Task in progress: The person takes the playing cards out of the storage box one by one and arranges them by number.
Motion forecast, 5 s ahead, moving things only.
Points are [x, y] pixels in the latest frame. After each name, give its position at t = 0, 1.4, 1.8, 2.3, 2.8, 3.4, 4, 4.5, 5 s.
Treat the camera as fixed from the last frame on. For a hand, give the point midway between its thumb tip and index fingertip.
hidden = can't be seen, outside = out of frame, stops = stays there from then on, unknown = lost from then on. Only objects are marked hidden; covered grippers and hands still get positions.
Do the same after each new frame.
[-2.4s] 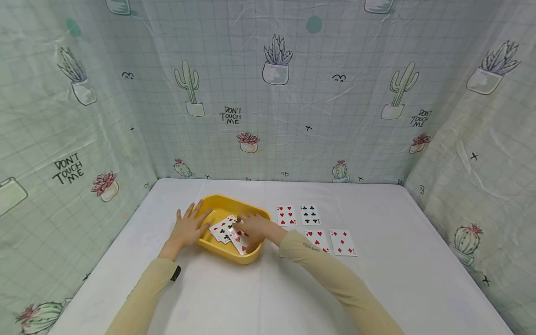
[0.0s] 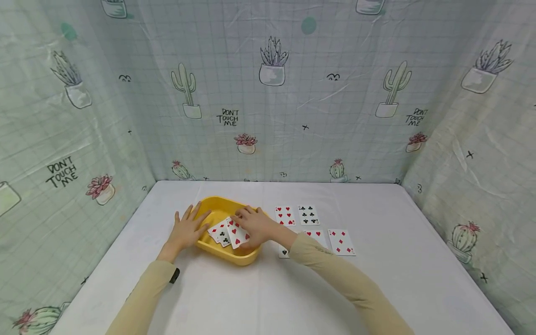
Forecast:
seven of hearts card: [239, 234] [270, 246] [283, 261] [290, 274] [291, 279] stops
right hand: [232, 233] [262, 247] [273, 262] [280, 275] [281, 282] [282, 280] [280, 276] [274, 260] [262, 238]

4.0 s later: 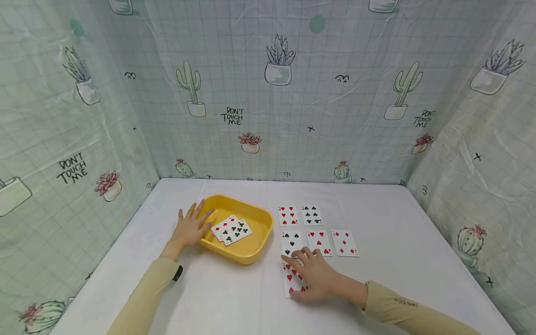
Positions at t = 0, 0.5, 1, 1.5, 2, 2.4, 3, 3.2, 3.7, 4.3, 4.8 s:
right hand: [284, 276] [277, 259] [265, 237] [249, 225] [238, 218] [231, 221] [227, 229] [226, 231] [226, 236] [225, 234] [229, 232]

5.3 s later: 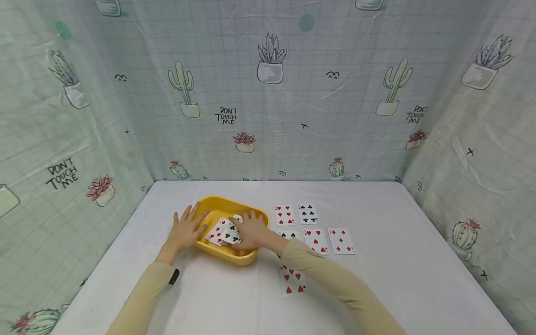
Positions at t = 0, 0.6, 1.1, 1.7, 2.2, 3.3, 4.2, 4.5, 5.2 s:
seven of clubs card: [234, 230] [240, 228] [254, 231] [280, 244] [304, 257] [319, 275] stops
right hand: [228, 233] [234, 231] [248, 236] [276, 248] [301, 261] [317, 279] [318, 279] [318, 279] [323, 280]

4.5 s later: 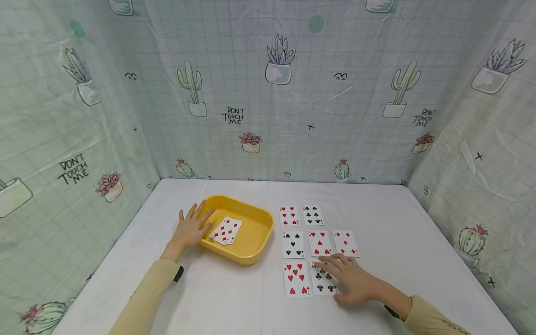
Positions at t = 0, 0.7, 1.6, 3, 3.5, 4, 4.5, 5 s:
right hand: [322, 281] [327, 282] [307, 255] [246, 224] [232, 227] [226, 230] [220, 236] [222, 242]

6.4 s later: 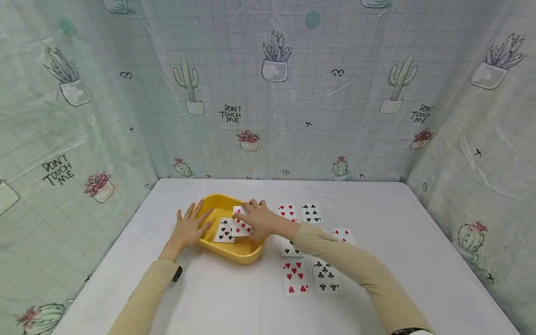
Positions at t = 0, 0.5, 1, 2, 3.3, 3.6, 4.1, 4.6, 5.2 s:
seven of diamonds card: [242, 221] [253, 222] [276, 231] [332, 252] [356, 274] stops
right hand: [238, 229] [249, 230] [273, 237] [330, 253] [355, 275] [355, 276] [355, 274] [340, 254] [312, 235]

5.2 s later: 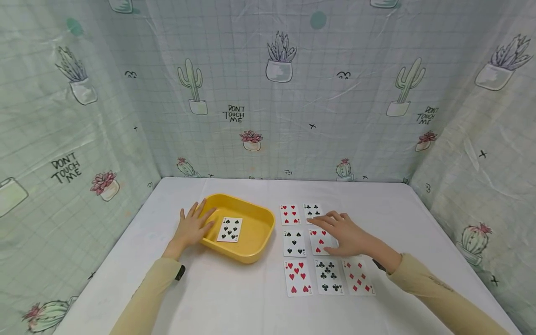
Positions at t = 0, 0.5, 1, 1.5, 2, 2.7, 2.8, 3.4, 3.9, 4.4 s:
right hand: [315, 235] [290, 224] [264, 220] [246, 219] [234, 225] [226, 234] [226, 235] [226, 238] [228, 237] [233, 232]

